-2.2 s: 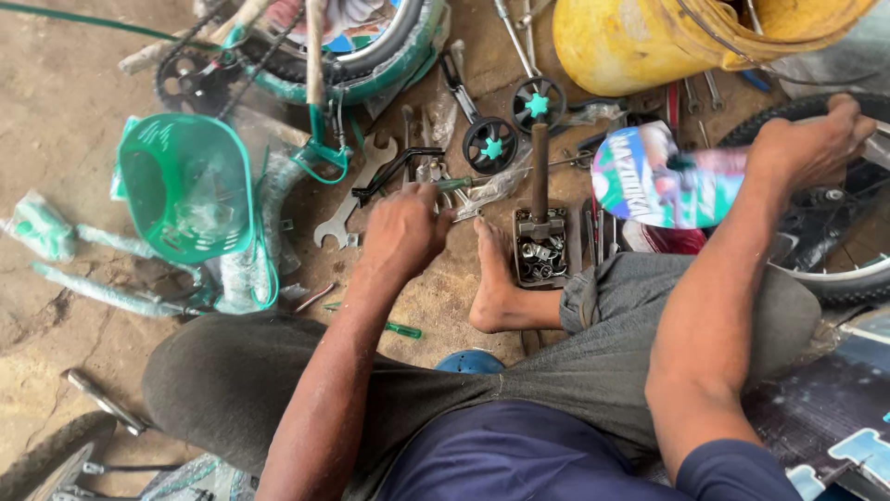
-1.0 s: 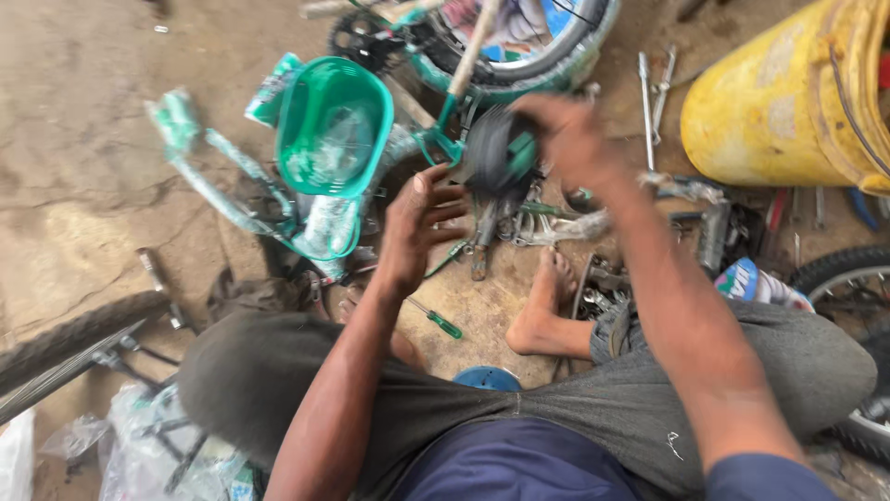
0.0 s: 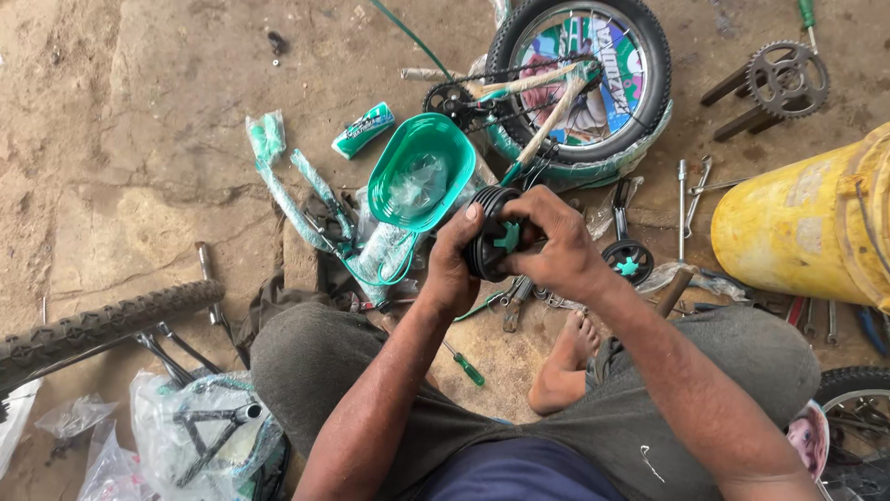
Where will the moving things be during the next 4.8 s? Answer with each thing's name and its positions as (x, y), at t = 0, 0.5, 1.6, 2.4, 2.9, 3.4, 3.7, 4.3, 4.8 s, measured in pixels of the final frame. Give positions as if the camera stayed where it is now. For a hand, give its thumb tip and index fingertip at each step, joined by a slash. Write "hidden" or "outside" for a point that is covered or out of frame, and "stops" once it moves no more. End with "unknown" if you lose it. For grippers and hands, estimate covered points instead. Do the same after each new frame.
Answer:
black training wheel with bracket: (495, 234) (491, 243) (456, 208) (492, 235) (495, 254) (502, 248) (499, 246) (509, 260) (520, 266)
teal star-shaped hub cap: (509, 237) (500, 244) (485, 323) stops
left hand: (470, 211)/(501, 209) (462, 210)/(484, 211) (432, 208)/(452, 183) (458, 200)/(475, 195) (474, 217)/(476, 199) (492, 206)/(503, 198) (492, 221)/(487, 200) (484, 229)/(504, 224) (505, 232)/(493, 243)
right hand: (501, 265)/(504, 216) (495, 257)/(506, 224) (531, 251)/(528, 241) (526, 277)/(517, 267) (522, 291)/(513, 290) (514, 298)/(503, 287) (515, 295)/(508, 290) (499, 303)/(498, 279) (540, 243)/(522, 234)

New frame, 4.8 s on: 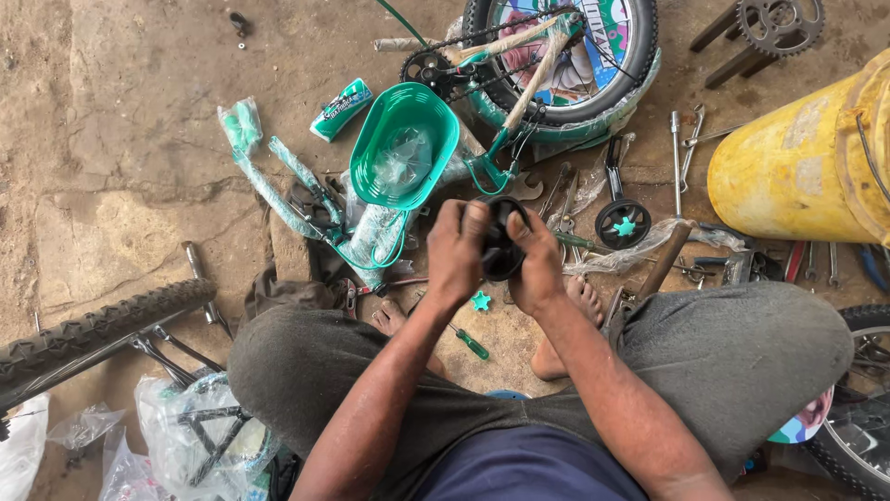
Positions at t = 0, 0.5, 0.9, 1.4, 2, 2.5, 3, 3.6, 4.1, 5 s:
black training wheel with bracket: (499, 238) (477, 267) (492, 258) (521, 243) (480, 191) (472, 189) (501, 213) (505, 217) (464, 169) (475, 220)
left hand: (485, 207)/(475, 220) (448, 241)/(456, 261) (457, 309)/(448, 294) (511, 295)/(505, 284) (475, 246)/(470, 227) (478, 250)/(466, 237) (493, 271)/(482, 256) (497, 273)/(490, 247) (475, 210)/(482, 206) (443, 203)/(458, 201)
right hand: (523, 216)/(504, 208) (484, 258)/(487, 228) (519, 233)/(472, 225) (542, 231)/(521, 191) (515, 173)/(487, 219) (513, 226)/(512, 185) (517, 265)/(522, 166) (525, 232)/(525, 224) (499, 243)/(502, 236) (484, 248)/(491, 237)

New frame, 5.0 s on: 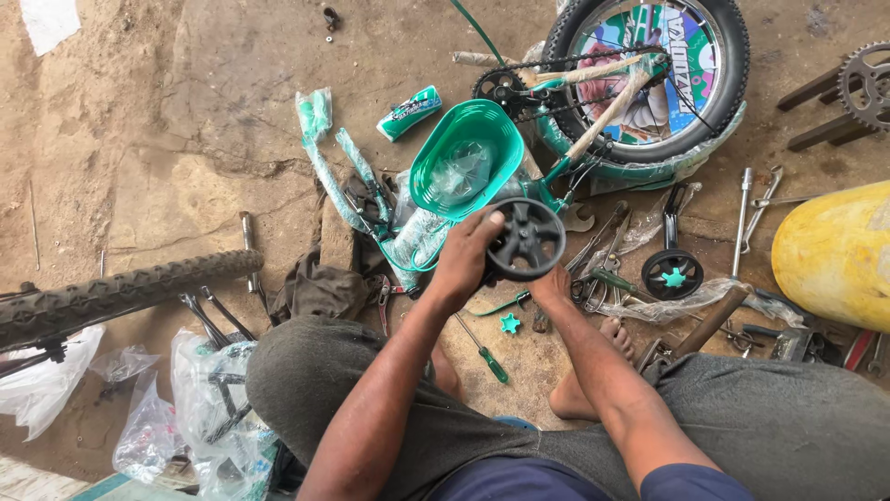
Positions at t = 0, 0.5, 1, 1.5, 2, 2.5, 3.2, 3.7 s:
black training wheel with bracket: (523, 239) (522, 247) (520, 233) (515, 217) (502, 208) (515, 220) (519, 232) (509, 223)
small metal nut: hidden hidden hidden hidden hidden (557, 217) (525, 233) (505, 252)
left hand: (495, 217)/(510, 217) (521, 239)/(494, 209) (520, 228)/(494, 201) (511, 213)/(478, 186) (476, 188)/(469, 175) (512, 204)/(490, 179) (516, 217)/(498, 190) (498, 201)/(482, 187)
right hand: (522, 266)/(531, 255) (516, 269)/(526, 246) (515, 258)/(524, 242) (519, 278)/(515, 258) (478, 293)/(478, 280) (566, 217)/(567, 206) (534, 246)/(537, 230) (545, 266)/(541, 260)

